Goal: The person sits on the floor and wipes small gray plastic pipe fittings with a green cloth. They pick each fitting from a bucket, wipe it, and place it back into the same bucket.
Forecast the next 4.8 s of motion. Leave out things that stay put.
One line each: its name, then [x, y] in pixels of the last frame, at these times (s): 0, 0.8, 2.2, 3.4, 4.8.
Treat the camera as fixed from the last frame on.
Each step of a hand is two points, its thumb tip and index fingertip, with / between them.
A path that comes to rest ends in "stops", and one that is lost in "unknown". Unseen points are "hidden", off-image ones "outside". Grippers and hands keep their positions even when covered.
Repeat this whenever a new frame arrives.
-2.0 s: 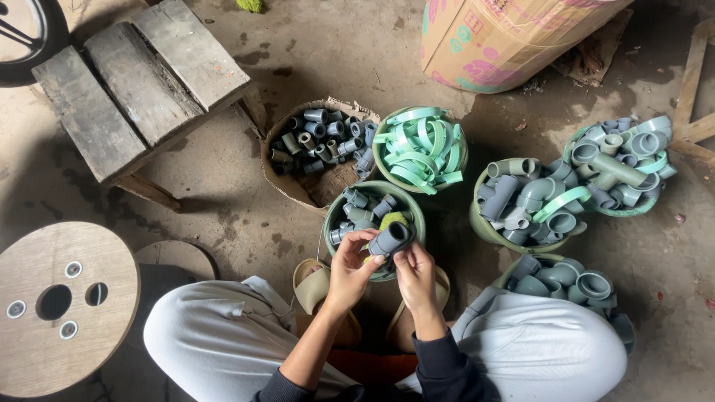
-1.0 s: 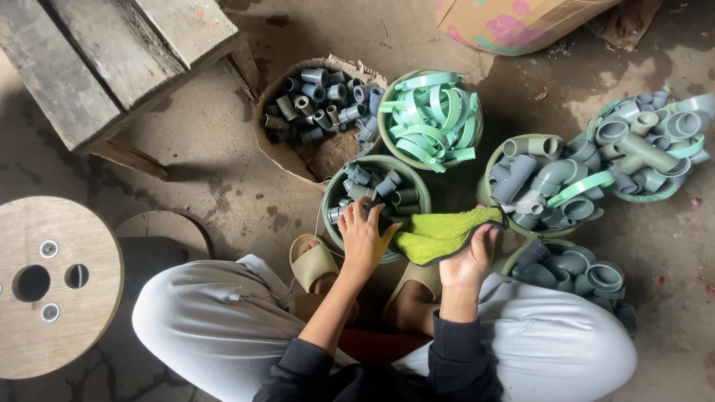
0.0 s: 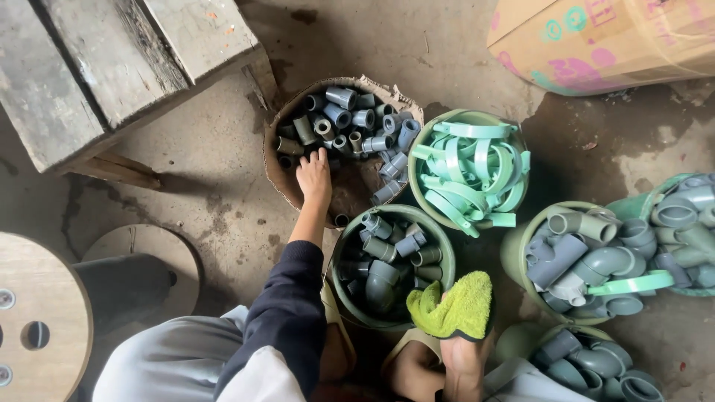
green cloth: [452, 307] [435, 389] [422, 381] [442, 389] [434, 394]
gray straight pipe coupling: [325, 163] [446, 347] [413, 363] [438, 391] [412, 394]
left hand: [320, 165]/[321, 155] [436, 360]/[422, 323] [385, 358]/[396, 334] outside [401, 400]/[418, 391]
right hand: [453, 305]/[468, 289] [445, 360]/[462, 350] [419, 370]/[427, 381] [451, 375]/[449, 380] [437, 385]/[430, 388]

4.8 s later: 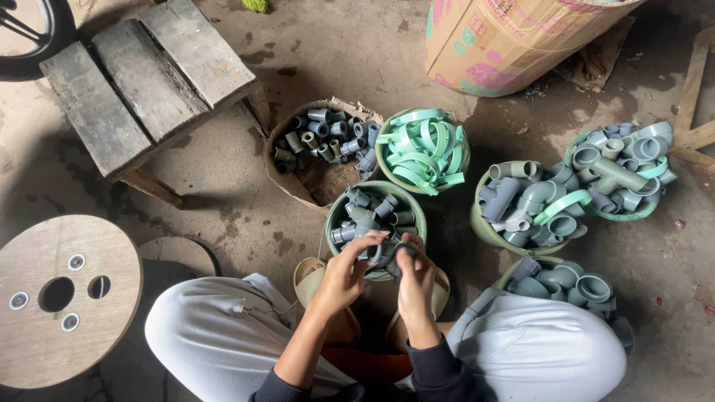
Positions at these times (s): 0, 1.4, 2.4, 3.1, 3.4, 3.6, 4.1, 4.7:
green cloth: [400, 259] [403, 255] [386, 267] [391, 272] stops
left hand: [374, 258]/[381, 238] [395, 268]/[389, 240] [374, 255]/[369, 223] [389, 265]/[374, 242] [392, 267]/[378, 244] [386, 265]/[370, 242] [375, 259]/[362, 246] [383, 263]/[372, 242]
right hand: [399, 249]/[398, 258] [415, 242]/[410, 242] [396, 250]/[398, 255] [407, 257]/[396, 245] [411, 259]/[402, 240] [404, 258]/[393, 245] [398, 254]/[390, 244] [396, 261]/[395, 256]

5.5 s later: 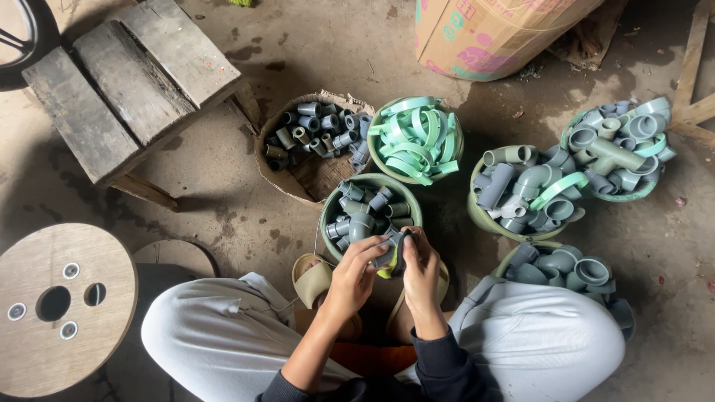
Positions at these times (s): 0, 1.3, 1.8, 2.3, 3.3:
gray straight pipe coupling: [385, 249] [397, 242] [381, 235] [376, 238] [369, 242]
left hand: [384, 261]/[387, 246] [396, 262]/[391, 234] [374, 248]/[369, 228] [363, 244]/[363, 231] [369, 248]/[365, 228]
right hand: [405, 239]/[396, 244] [422, 234]/[405, 233] [398, 240]/[390, 233] [399, 239]/[383, 232] [371, 254]/[378, 252]

